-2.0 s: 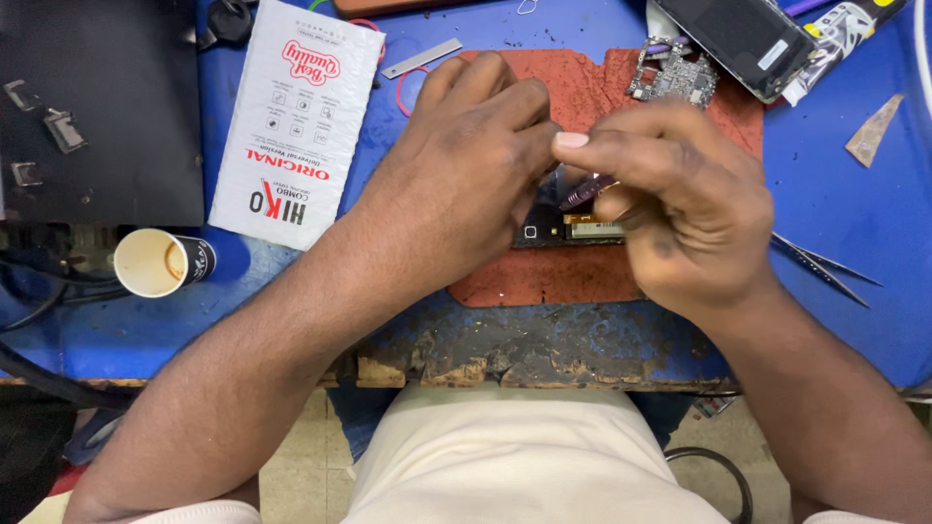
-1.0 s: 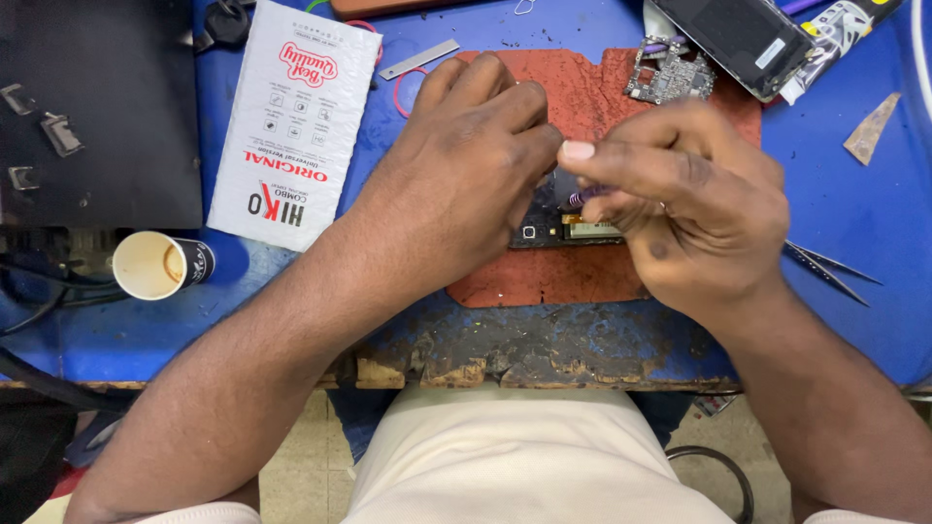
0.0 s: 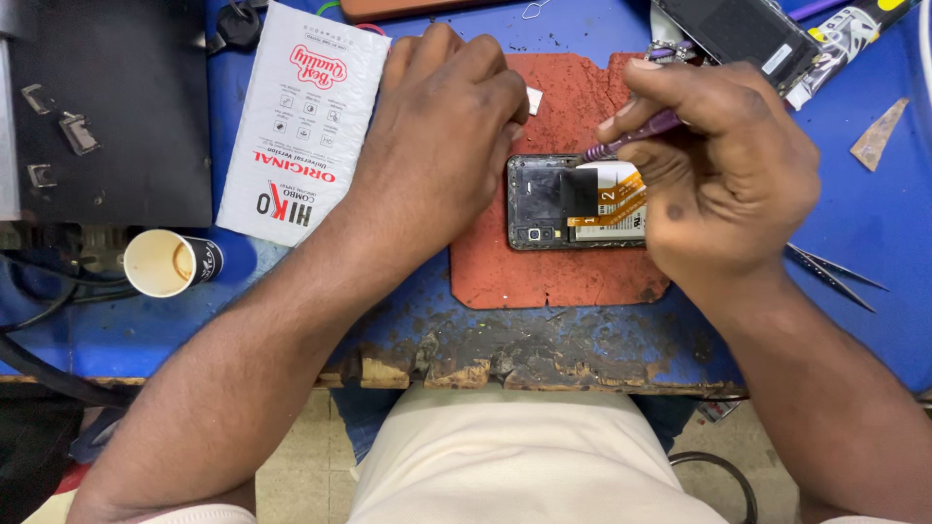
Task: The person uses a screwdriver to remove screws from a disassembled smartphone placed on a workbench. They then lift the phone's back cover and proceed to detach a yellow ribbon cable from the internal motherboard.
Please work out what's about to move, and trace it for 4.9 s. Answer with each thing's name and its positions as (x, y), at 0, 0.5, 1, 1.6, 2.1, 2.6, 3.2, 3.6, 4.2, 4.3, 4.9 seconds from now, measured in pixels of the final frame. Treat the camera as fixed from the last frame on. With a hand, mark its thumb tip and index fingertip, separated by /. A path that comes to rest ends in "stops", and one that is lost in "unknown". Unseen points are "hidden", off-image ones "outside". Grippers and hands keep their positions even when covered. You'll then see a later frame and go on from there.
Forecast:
purple precision screwdriver: (635, 132) (619, 138) (586, 158) (624, 137) (625, 149) (583, 181) (578, 176) (574, 172) (583, 168) (584, 167) (591, 155)
black smartphone with exposed battery and ribbon cable: (612, 201) (612, 201) (611, 203) (613, 205) (611, 218) (613, 220) (624, 229) (613, 223) stops
left hand: (516, 128)/(515, 117) (515, 138)/(514, 124) (533, 158)/(536, 135) (541, 192)/(563, 158) (537, 216)/(556, 177) (546, 219)/(548, 175) (544, 215)/(568, 147) (539, 205)/(554, 157) (533, 200)/(556, 153) (540, 207)/(553, 165) (536, 206)/(559, 158)
right hand: (631, 124)/(645, 83) (615, 122)/(621, 100) (628, 140)/(595, 126) (616, 120)/(621, 99) (614, 129)/(627, 108) (629, 162)/(594, 145) (572, 161)/(539, 141) (610, 161)/(550, 129) (593, 166)/(553, 138) (592, 150)/(558, 121) (597, 137)/(568, 121)

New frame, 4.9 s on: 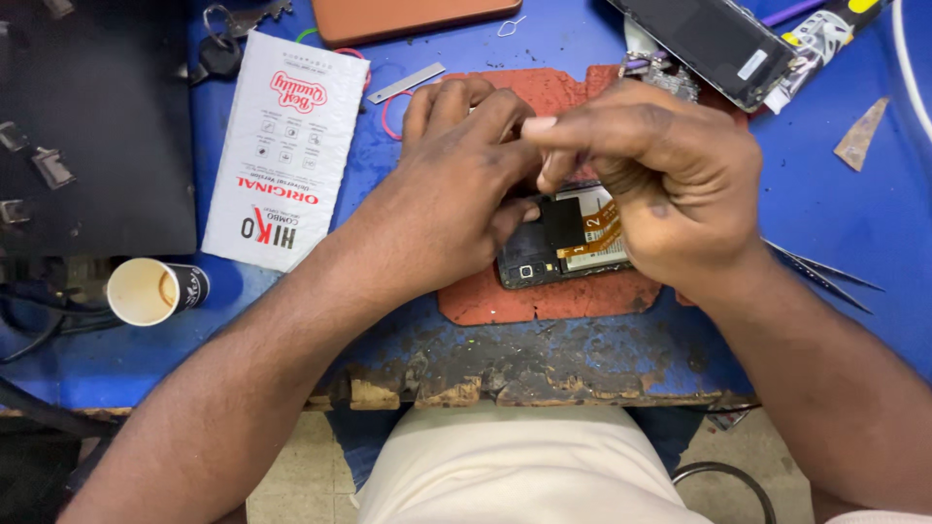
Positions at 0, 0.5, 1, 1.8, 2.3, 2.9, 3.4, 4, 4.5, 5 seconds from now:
purple precision screwdriver: (568, 167) (567, 169) (609, 145) (526, 176) (489, 198) hidden hidden (497, 192) (505, 189) (532, 176)
black smartphone with exposed battery and ribbon cable: (593, 230) (591, 231) (592, 230) (577, 235) (569, 242) (570, 243) (571, 245) (570, 244) (572, 243) (579, 236)
left hand: (522, 218)/(541, 170) (522, 217)/(529, 187) (528, 195)/(536, 165) (490, 237)/(481, 189) (488, 236)/(509, 166) (487, 233)/(510, 165) (489, 237)/(516, 164) (487, 236)/(515, 146) (484, 238)/(521, 144) (479, 233)/(481, 190)
right hand: (574, 149)/(542, 136) (559, 176)/(551, 120) (607, 121)/(604, 73) (528, 155)/(504, 129) (501, 187)/(470, 181) (501, 189)/(458, 175) (522, 189)/(453, 178) (500, 182)/(469, 153) (506, 182)/(477, 145) (573, 162)/(518, 124)

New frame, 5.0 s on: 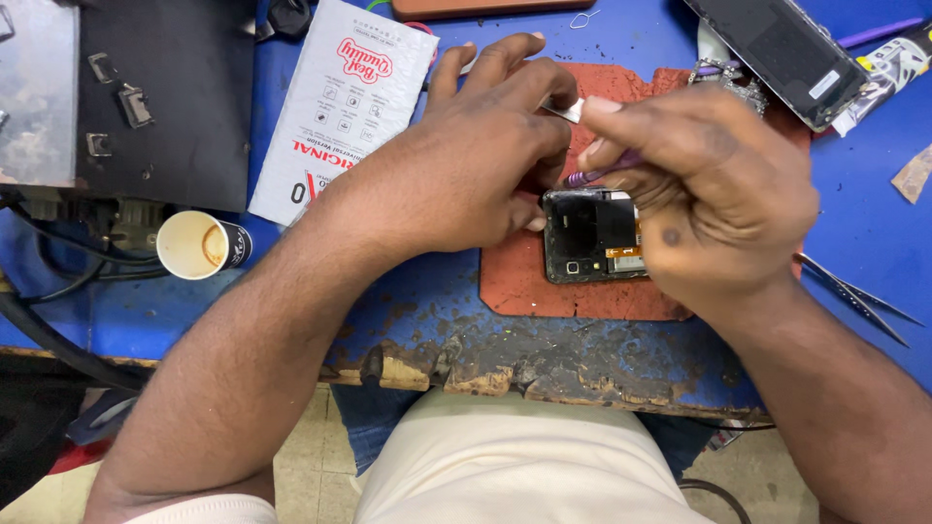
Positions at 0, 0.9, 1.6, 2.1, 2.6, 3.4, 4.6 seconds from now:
purple precision screwdriver: (604, 169) (600, 189) hidden hidden hidden (567, 208) (581, 199)
left hand: (529, 225)/(537, 181) (550, 205)/(552, 163) (544, 147)/(544, 107) (535, 123)/(535, 101) (536, 138)/(541, 111) (534, 209)/(556, 194) (533, 213)/(561, 185)
right hand: (644, 160)/(604, 113) (592, 177)/(584, 139) (584, 203)/(552, 198) (614, 206)/(545, 194) (594, 197)/(554, 192) (604, 187)/(560, 175) (600, 203)/(573, 153)

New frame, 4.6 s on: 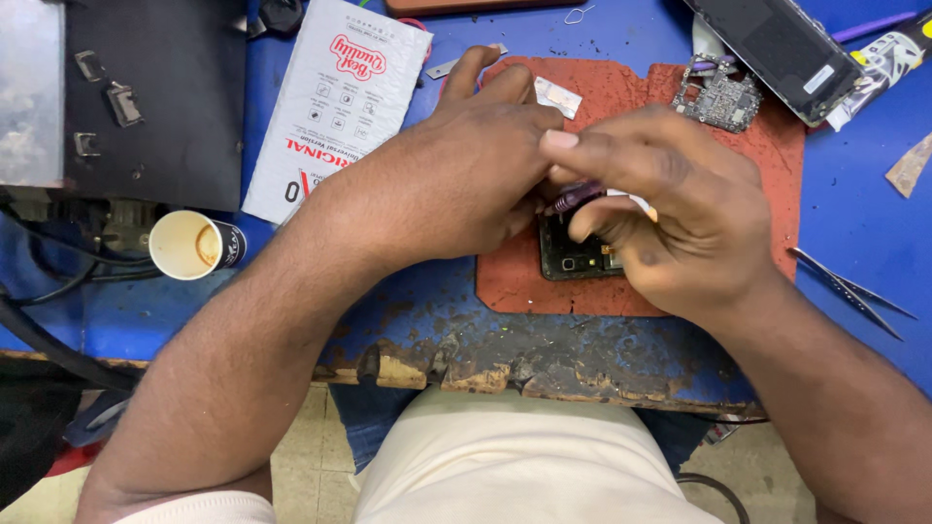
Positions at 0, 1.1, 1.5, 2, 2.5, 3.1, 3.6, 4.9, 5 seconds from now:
purple precision screwdriver: (577, 196) (579, 251) hidden hidden hidden hidden hidden hidden (573, 262)
black smartphone with exposed battery and ribbon cable: (626, 237) (625, 229) (644, 220) (650, 214) (654, 210) (655, 213) (649, 216) stops
left hand: (528, 211)/(557, 182) (525, 140)/(536, 137) (551, 209)/(563, 178) (548, 203)/(560, 181) (545, 210)/(563, 176) (550, 204)/(559, 182) (546, 209)/(560, 182) stops
right hand: (596, 200)/(568, 150) (580, 235)/(560, 203) (570, 285)/(541, 283) (558, 311)/(538, 294) (600, 274)/(541, 276) (584, 266)/(552, 262) (580, 264)/(543, 254) (602, 260)/(540, 255) (576, 255)/(549, 238)

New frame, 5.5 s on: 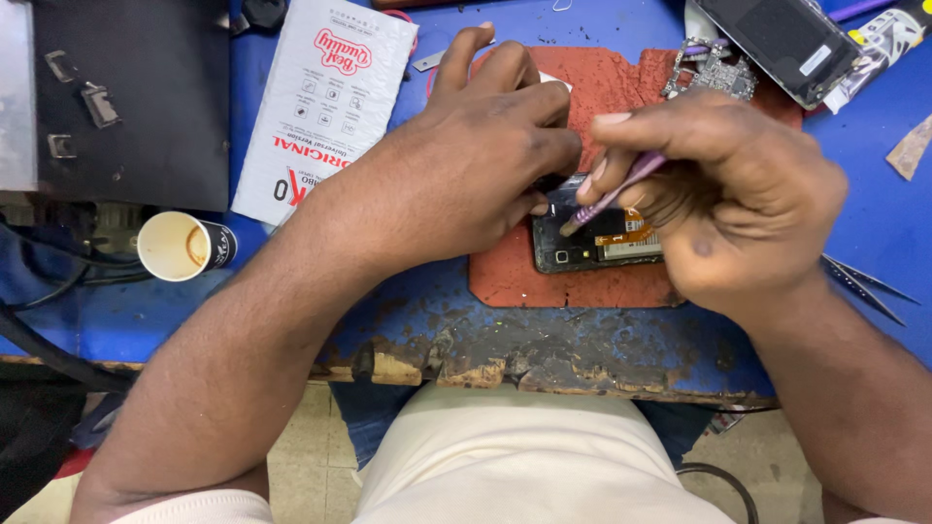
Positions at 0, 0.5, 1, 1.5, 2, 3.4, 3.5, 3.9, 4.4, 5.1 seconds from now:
purple precision screwdriver: (615, 189) (623, 257) (659, 213) (800, 76) (703, 104) (739, 213) stops
black smartphone with exposed battery and ribbon cable: (633, 218) (635, 216) (640, 219) (640, 216) (641, 221) (548, 318) (490, 333) (431, 360) (391, 387) (247, 431)
left hand: (532, 204)/(560, 167) (560, 185)/(569, 166) (526, 227)/(579, 210) (553, 146)/(539, 123) (566, 171)/(563, 149) outside outside outside outside outside
right hand: (649, 152)/(623, 124) (628, 254)/(586, 244) (658, 193)/(672, 171) (832, 29)/(821, 28) (722, 144)/(714, 81) (604, 320)/(596, 239) (568, 322)/(547, 272) (494, 334)/(469, 294) (454, 365)/(436, 306) (338, 392)/(343, 312)

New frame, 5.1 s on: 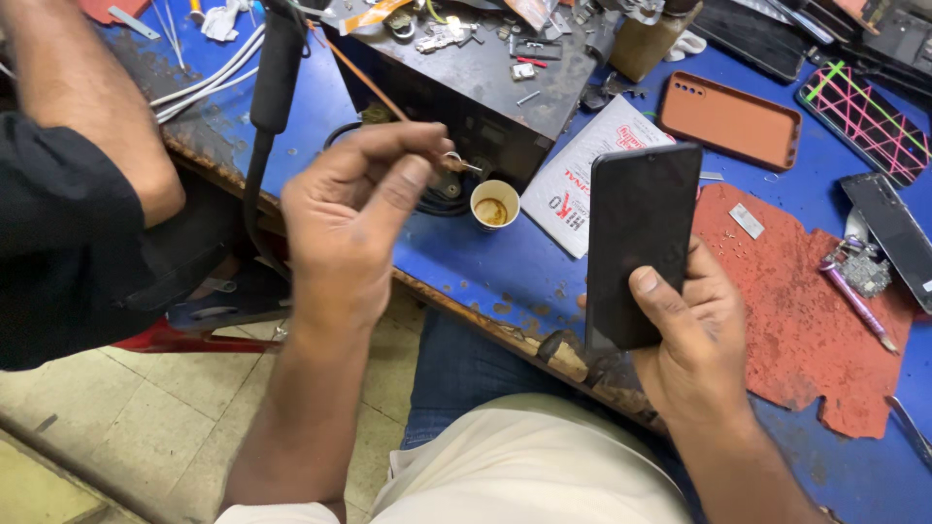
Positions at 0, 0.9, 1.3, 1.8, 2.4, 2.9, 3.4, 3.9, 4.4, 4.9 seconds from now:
black smartphone with exposed battery and ribbon cable: (641, 247) (527, 167) (532, 164) (535, 164) (524, 166) (585, 166) (746, 296) (800, 353) (815, 345) (794, 341)
SIM ejector pin on an orange cord: (457, 163) (458, 114) (478, 91) (487, 94) (482, 102) (476, 126) hidden hidden hidden hidden
left hand: (426, 161)/(434, 129) (442, 121)/(437, 114) (456, 102)/(453, 94) (463, 104)/(460, 95) (473, 116)/(463, 104) (472, 131)/(466, 98) (671, 227)/(691, 221) (736, 285)/(746, 281) (759, 268)/(765, 267) (742, 264)/(749, 263)
right hand: (641, 272)/(641, 239) (557, 188)/(556, 137) (576, 175)/(558, 137) (585, 180)/(567, 136) (558, 200)/(607, 105) (576, 211)/(655, 105) (692, 320)/(828, 263) (750, 372)/(870, 336) (782, 359)/(841, 306) (775, 352)/(811, 298)

